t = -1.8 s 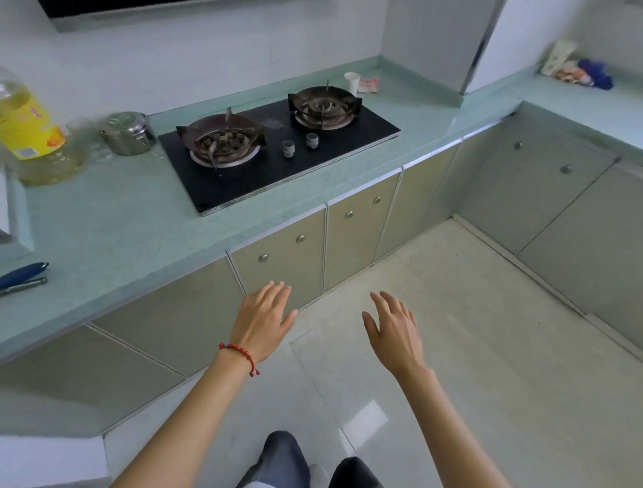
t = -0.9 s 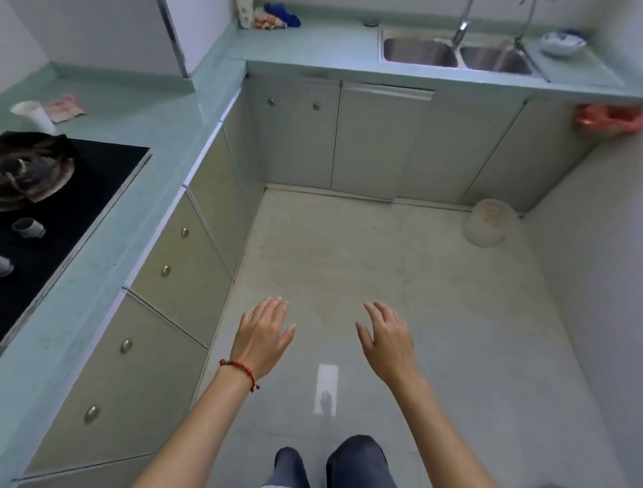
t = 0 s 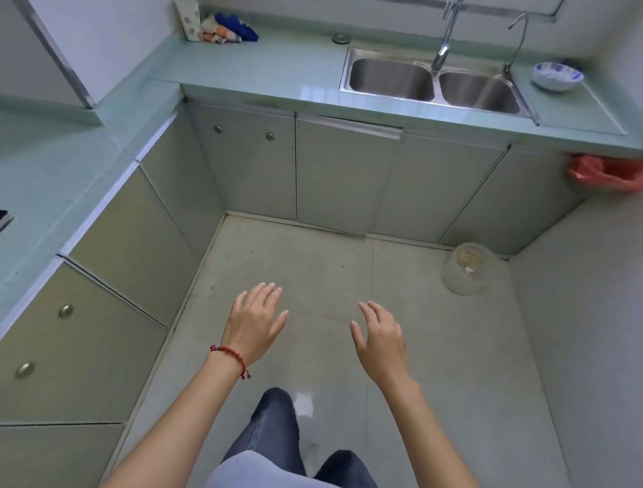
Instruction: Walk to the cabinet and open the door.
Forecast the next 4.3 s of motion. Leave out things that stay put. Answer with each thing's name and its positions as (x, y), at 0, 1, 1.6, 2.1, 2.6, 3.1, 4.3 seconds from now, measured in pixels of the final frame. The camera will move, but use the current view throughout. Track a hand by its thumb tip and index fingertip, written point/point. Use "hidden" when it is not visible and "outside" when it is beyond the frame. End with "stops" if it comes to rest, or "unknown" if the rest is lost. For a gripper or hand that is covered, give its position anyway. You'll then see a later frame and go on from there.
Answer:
olive cabinet door, right-hinged: (186, 186) (186, 186) (186, 186) (186, 186) (186, 186) (186, 186) (191, 161)
left hand: (285, 310)/(275, 297) (316, 153)/(307, 158) (304, 130)/(292, 126) (268, 144)/(253, 146) (221, 155)/(205, 156) (190, 155)/(175, 160) (141, 167)/(134, 164)
right hand: (354, 321)/(363, 302) (362, 165)/(367, 153) (339, 114)/(335, 108) (289, 123)/(281, 119) (238, 131)/(229, 128) (204, 134)/(195, 132) (148, 149)/(143, 143)

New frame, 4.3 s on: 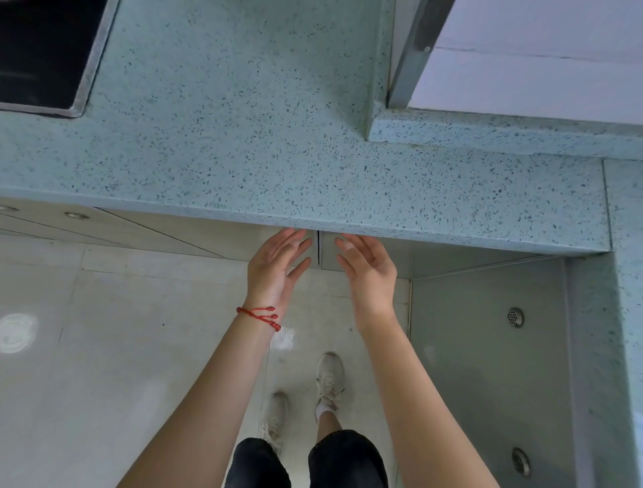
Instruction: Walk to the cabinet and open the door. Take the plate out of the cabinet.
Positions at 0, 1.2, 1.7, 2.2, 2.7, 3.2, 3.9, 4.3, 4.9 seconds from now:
olive cabinet door, left-hinged: (231, 239) (209, 250) (194, 256) (187, 273) (172, 287) (169, 302) (150, 314) (99, 318) (99, 318)
olive cabinet door, right-hinged: (432, 258) (441, 273) (448, 282) (452, 294) (448, 303) (455, 313) (462, 317) (481, 326) (481, 326)
left hand: (298, 240)/(296, 228) (278, 292)/(274, 292) (267, 317)/(249, 337) (230, 367)/(211, 380) (179, 411)/(156, 427) (128, 434)/(117, 439) (46, 474)/(45, 468) (130, 457)/(122, 423) (179, 403)/(171, 362)
right hand: (340, 243)/(347, 233) (346, 323)/(360, 330) (349, 344)/(367, 350) (380, 400)/(394, 394) (403, 434)/(412, 430) (450, 482)/(454, 479) outside outside/(370, 459) (273, 409)/(293, 369)

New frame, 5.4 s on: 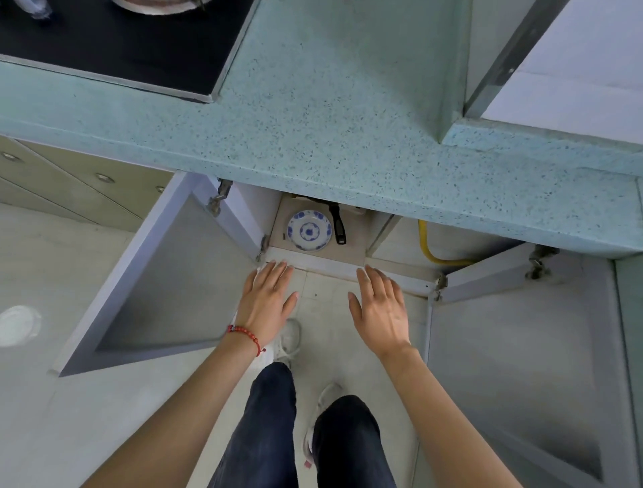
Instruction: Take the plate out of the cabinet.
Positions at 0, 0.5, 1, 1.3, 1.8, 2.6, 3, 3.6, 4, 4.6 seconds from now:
blue and white floral plate: (308, 230) (308, 230) (308, 230) (308, 230) (308, 230) (309, 233) (310, 235) (302, 246) (298, 250) (310, 233)
left hand: (293, 291)/(287, 267) (295, 252)/(291, 232) (298, 245)/(295, 228) (298, 245)/(294, 230) (295, 239)/(291, 228) (290, 231)/(292, 226) (290, 235)/(293, 228) (280, 248)/(282, 240) (275, 251)/(275, 242) (282, 236)/(283, 225)
right hand: (354, 296)/(364, 274) (333, 259)/(339, 244) (322, 252)/(325, 239) (314, 254)/(319, 242) (319, 239)/(326, 228) (324, 233)/(328, 229) (327, 235)/(328, 233) (321, 247)/(323, 242) (320, 252)/(321, 244) (333, 233)/(335, 226)

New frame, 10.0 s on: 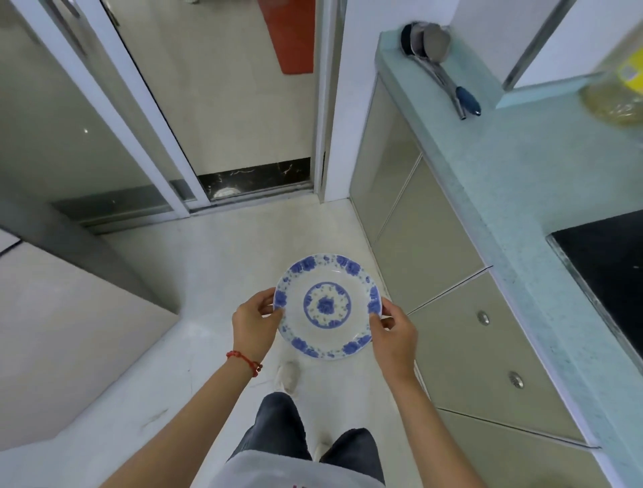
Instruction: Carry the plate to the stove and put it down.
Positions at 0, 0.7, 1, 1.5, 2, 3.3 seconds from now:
blue and white floral plate: (328, 306) (361, 204) (397, 177) (451, 160) (491, 163) (554, 155)
left hand: (280, 301)/(279, 288) (324, 195)/(327, 183) (363, 163)/(364, 155) (422, 138)/(432, 132) (466, 139)/(476, 134) (531, 132)/(541, 128)
right hand: (373, 313)/(369, 299) (399, 221)/(400, 209) (432, 197)/(432, 187) (478, 187)/(485, 179) (515, 191)/(523, 186) (576, 180)/(583, 176)

